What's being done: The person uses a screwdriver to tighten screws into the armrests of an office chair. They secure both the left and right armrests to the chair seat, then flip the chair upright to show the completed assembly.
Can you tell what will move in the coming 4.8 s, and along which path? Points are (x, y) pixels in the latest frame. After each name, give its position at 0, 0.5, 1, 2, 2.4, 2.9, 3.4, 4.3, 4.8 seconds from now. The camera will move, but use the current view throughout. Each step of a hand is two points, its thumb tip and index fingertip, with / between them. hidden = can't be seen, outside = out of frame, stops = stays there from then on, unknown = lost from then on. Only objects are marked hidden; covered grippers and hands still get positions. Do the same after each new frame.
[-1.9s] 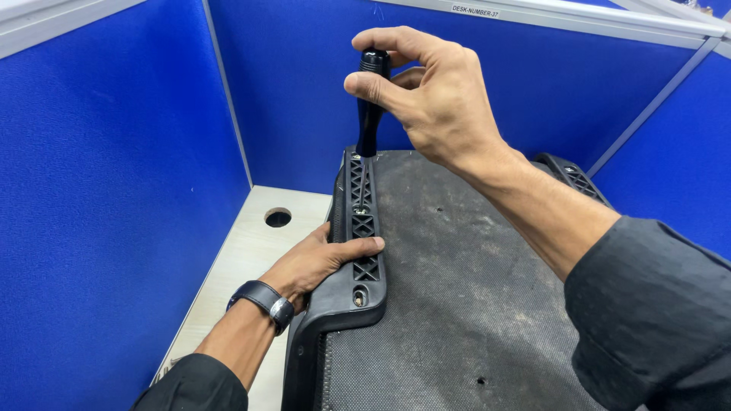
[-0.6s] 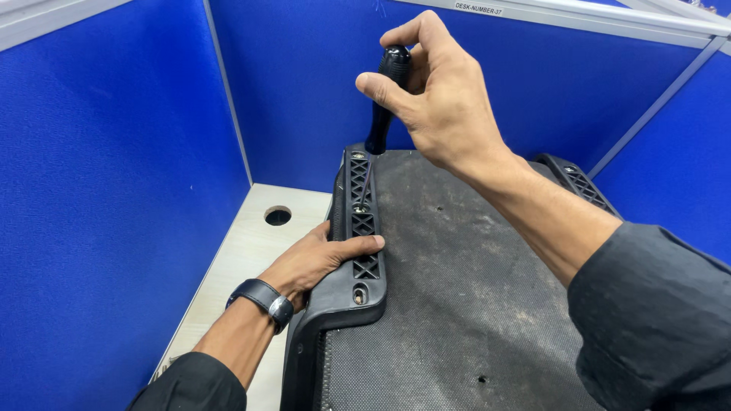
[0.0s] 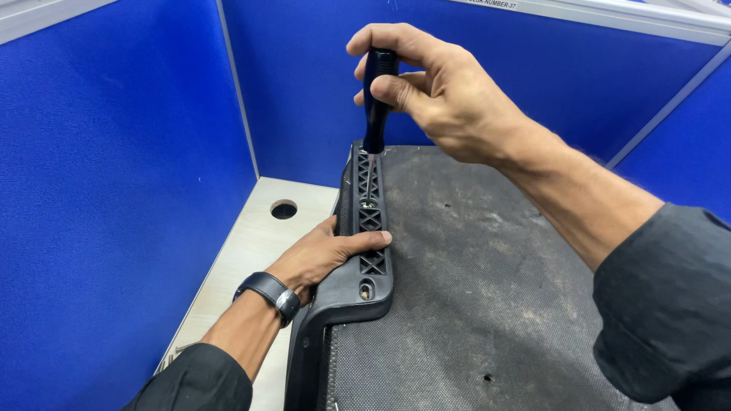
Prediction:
black-handled screwdriver: (376, 126) (385, 122) (373, 124) (377, 125) (372, 121) (374, 119) (377, 119) (418, 244) (420, 290)
left hand: (384, 239)/(372, 236) (383, 238)/(373, 239) (381, 233)/(371, 234) (379, 235)/(368, 234) (380, 235)/(372, 235) (379, 237)/(370, 236) (379, 235)/(371, 237) (302, 250)/(322, 266) (349, 308)/(331, 282)
right hand: (372, 86)/(352, 51) (373, 71)/(375, 38) (375, 81)/(352, 43) (384, 70)/(360, 37) (370, 70)/(352, 49) (362, 59)/(358, 39) (363, 40)/(367, 21) (387, 251)/(398, 228) (389, 312)/(384, 271)

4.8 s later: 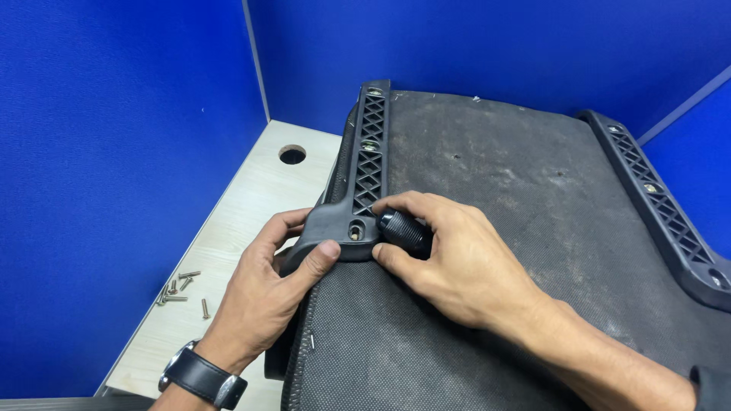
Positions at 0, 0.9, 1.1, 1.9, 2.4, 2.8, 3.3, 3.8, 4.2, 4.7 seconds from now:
black-handled screwdriver: (411, 235) (354, 232) (290, 220) (192, 248) (206, 240) (206, 241) (157, 107) (362, 139) (385, 156) (400, 181)
metal screw: hidden hidden hidden hidden hidden (188, 269) (221, 199) (325, 180) (352, 191) (368, 229)
left hand: (334, 245)/(322, 220) (323, 256)/(329, 243) (286, 243)/(295, 233) (166, 275)/(173, 253) (178, 293)/(173, 265) (188, 278)/(184, 252) (222, 204)/(197, 182) (322, 183)/(303, 166) (348, 191)/(343, 165) (344, 204)/(331, 184)
right hand: (374, 253)/(376, 212) (327, 241)/(334, 206) (284, 242)/(293, 217) (211, 262)/(197, 240) (214, 263)/(213, 237) (213, 263)/(216, 241) (149, 137)/(147, 117) (334, 171)/(345, 171) (352, 194)/(360, 193) (375, 225)/(375, 223)

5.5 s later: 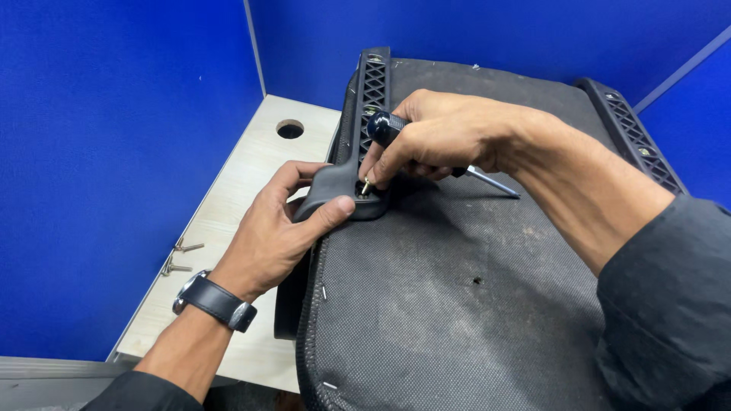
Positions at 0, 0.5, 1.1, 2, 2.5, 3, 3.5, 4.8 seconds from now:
black-handled screwdriver: (394, 134) (387, 135) (384, 136) (392, 149) (391, 144) (396, 139) (419, 102) (395, 40)
left hand: (348, 204)/(332, 176) (345, 202)/(333, 180) (350, 204)/(335, 181) (348, 208)/(334, 182) (349, 205)/(335, 180) (346, 166)/(366, 191) (350, 180)/(361, 197) (345, 171)/(361, 201)
right hand: (377, 177)/(375, 180) (372, 181)/(370, 186) (364, 184)/(379, 188) (368, 185)/(377, 184) (362, 186)/(379, 175) (362, 174)/(374, 164) (425, 14)/outside outside

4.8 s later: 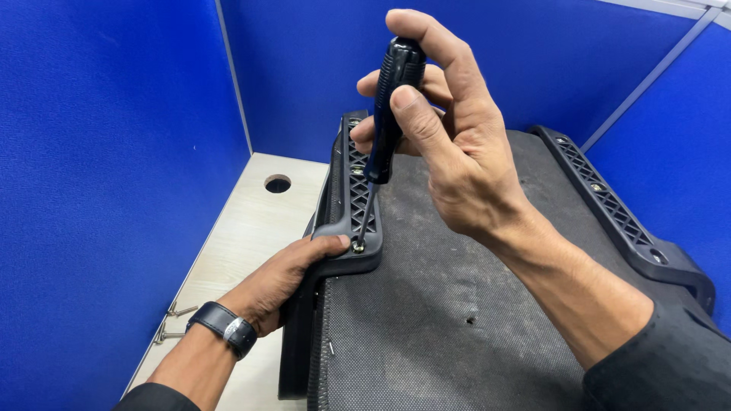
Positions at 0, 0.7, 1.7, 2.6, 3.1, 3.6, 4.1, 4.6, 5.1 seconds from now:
right hand: (398, 102)/(402, 27) (430, 85)/(408, 25) (378, 81)/(363, 26) (386, 58)/(364, 9) (383, 75)/(369, 32) (394, 81)/(399, 43) (379, 94)/(374, 35) (398, 87)/(383, 23) (391, 81)/(377, 24)

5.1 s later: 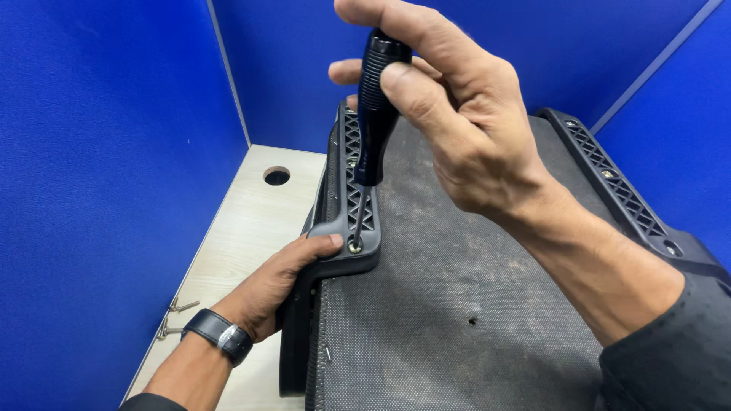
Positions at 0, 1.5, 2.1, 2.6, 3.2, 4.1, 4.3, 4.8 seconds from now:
right hand: (381, 77)/(364, 11) (375, 92)/(373, 24) (388, 76)/(379, 26) (363, 95)/(356, 39) (369, 99)/(375, 38) (388, 91)/(372, 13) (369, 108)/(360, 33) (396, 95)/(358, 20)

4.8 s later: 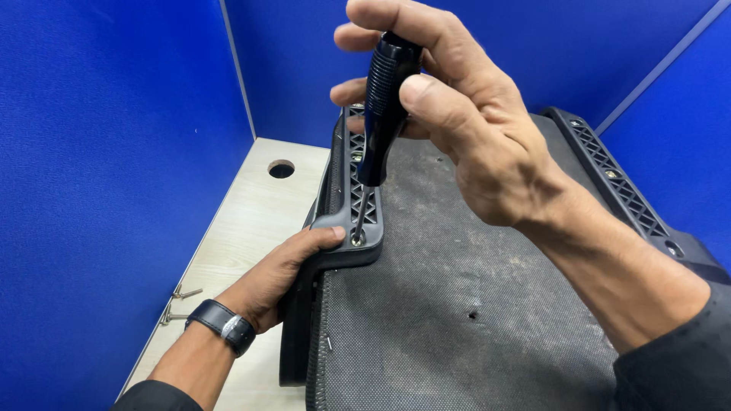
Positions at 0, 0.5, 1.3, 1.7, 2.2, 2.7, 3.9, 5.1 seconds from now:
black-handled screwdriver: (378, 142) (382, 139) (364, 139) (373, 138) (360, 133) (384, 138) (362, 136) (373, 137)
metal screw: (358, 240) (359, 242) (355, 243) (357, 241) (353, 244) (350, 247) (340, 246) (344, 235)
right hand: (402, 92)/(366, 15) (382, 98)/(379, 25) (368, 87)/(355, 18) (359, 81)/(355, 42) (322, 51)/(312, 44) (355, 37)/(366, 30) (339, 70)/(340, 28) (368, 86)/(375, 19)

